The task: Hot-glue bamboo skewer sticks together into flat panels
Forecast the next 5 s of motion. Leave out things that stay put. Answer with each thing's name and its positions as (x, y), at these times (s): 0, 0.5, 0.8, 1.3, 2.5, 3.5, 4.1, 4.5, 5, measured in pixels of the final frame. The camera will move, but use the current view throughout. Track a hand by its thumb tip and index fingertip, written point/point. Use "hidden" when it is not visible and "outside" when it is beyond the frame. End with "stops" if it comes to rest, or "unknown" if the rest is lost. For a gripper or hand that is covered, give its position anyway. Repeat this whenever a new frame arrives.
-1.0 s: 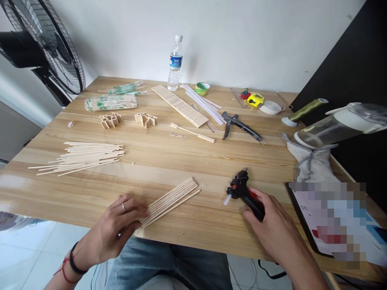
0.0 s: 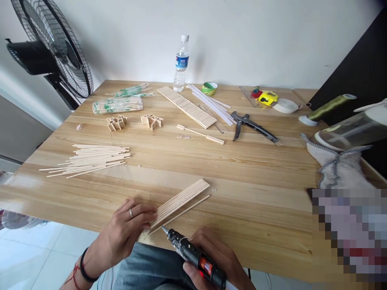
black hot glue gun: (197, 258) (185, 260) (184, 258) (184, 257) (190, 252) (198, 246) (203, 244) (205, 242) (209, 240)
right hand: (185, 258)/(190, 263) (173, 263)/(181, 263) (173, 257)/(179, 261) (175, 257)/(181, 263) (179, 249)/(186, 258) (188, 241)/(197, 258) (192, 239)/(201, 257) (195, 237)/(204, 256) (198, 235)/(206, 252)

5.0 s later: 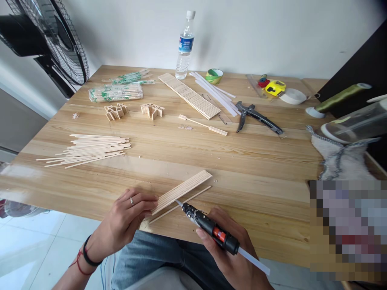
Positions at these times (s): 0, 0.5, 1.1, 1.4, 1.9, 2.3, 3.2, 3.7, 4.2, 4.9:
black hot glue gun: (210, 228) (212, 226) (216, 224) (218, 222) (220, 221) (221, 219) (226, 216) (228, 216) (228, 216) (231, 213)
right hand: (199, 223)/(207, 239) (201, 222)/(209, 237) (204, 219)/(212, 234) (207, 218)/(213, 233) (208, 217)/(216, 232) (209, 216)/(216, 230) (213, 213)/(219, 226) (215, 211)/(218, 223) (215, 212)/(218, 223) (218, 210)/(226, 226)

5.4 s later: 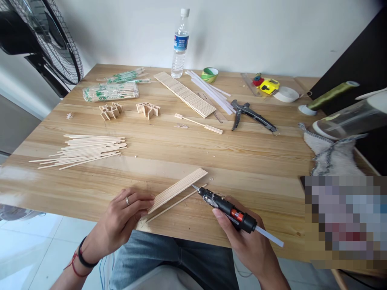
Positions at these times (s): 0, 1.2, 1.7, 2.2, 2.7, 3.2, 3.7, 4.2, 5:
black hot glue gun: (227, 209) (236, 202) (238, 200) (240, 199) (242, 198) (243, 196) (249, 192) (248, 179) (249, 179)
right hand: (214, 207)/(220, 221) (222, 200)/(228, 215) (225, 197)/(224, 207) (225, 196)/(220, 199) (228, 194)/(221, 195) (228, 194)/(223, 199) (241, 190)/(234, 203) (243, 186)/(251, 181) (205, 187)/(201, 176)

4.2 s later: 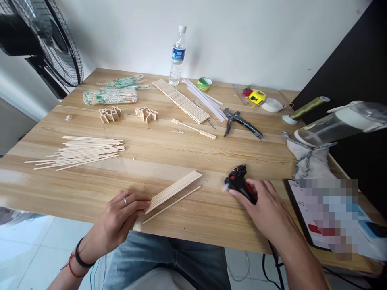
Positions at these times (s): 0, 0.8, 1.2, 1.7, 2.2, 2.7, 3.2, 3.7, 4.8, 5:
left hand: (140, 210)/(152, 208) (139, 208)/(151, 207) (134, 209)/(149, 208) (130, 211)/(148, 212) (137, 217)/(149, 215) (141, 219)/(149, 217) (145, 218)/(149, 222) stops
right hand: (234, 188)/(241, 183) (199, 189)/(196, 178) (203, 187)/(196, 180) (200, 190)/(194, 189) (197, 190)/(191, 188) (197, 189)/(191, 191) (197, 188)/(191, 185) (200, 186)/(199, 183) stops

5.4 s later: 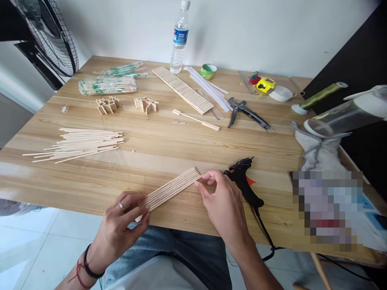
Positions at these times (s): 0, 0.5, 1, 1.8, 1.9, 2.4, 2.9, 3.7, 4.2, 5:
left hand: (145, 209)/(150, 215) (145, 209)/(149, 217) (144, 209)/(150, 214) (144, 209)/(149, 204) (144, 209)/(148, 205) (142, 208)/(144, 206) (139, 208)/(141, 210) (139, 207)/(144, 209) stops
right hand: (199, 176)/(202, 180) (198, 175)/(202, 180) (229, 189)/(230, 195) (214, 204)/(211, 207) (197, 200)/(192, 200) (172, 188)/(167, 189) (171, 186)/(167, 189) (176, 184)/(173, 185) (178, 181)/(175, 184) (182, 175)/(178, 180)

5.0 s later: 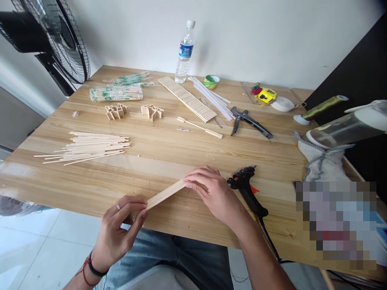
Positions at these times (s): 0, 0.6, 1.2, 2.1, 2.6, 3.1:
right hand: (186, 181)/(182, 185) (204, 181)/(197, 182) (186, 186)/(182, 186) (196, 198)/(192, 198) (192, 191)/(189, 199) (198, 180)/(195, 183)

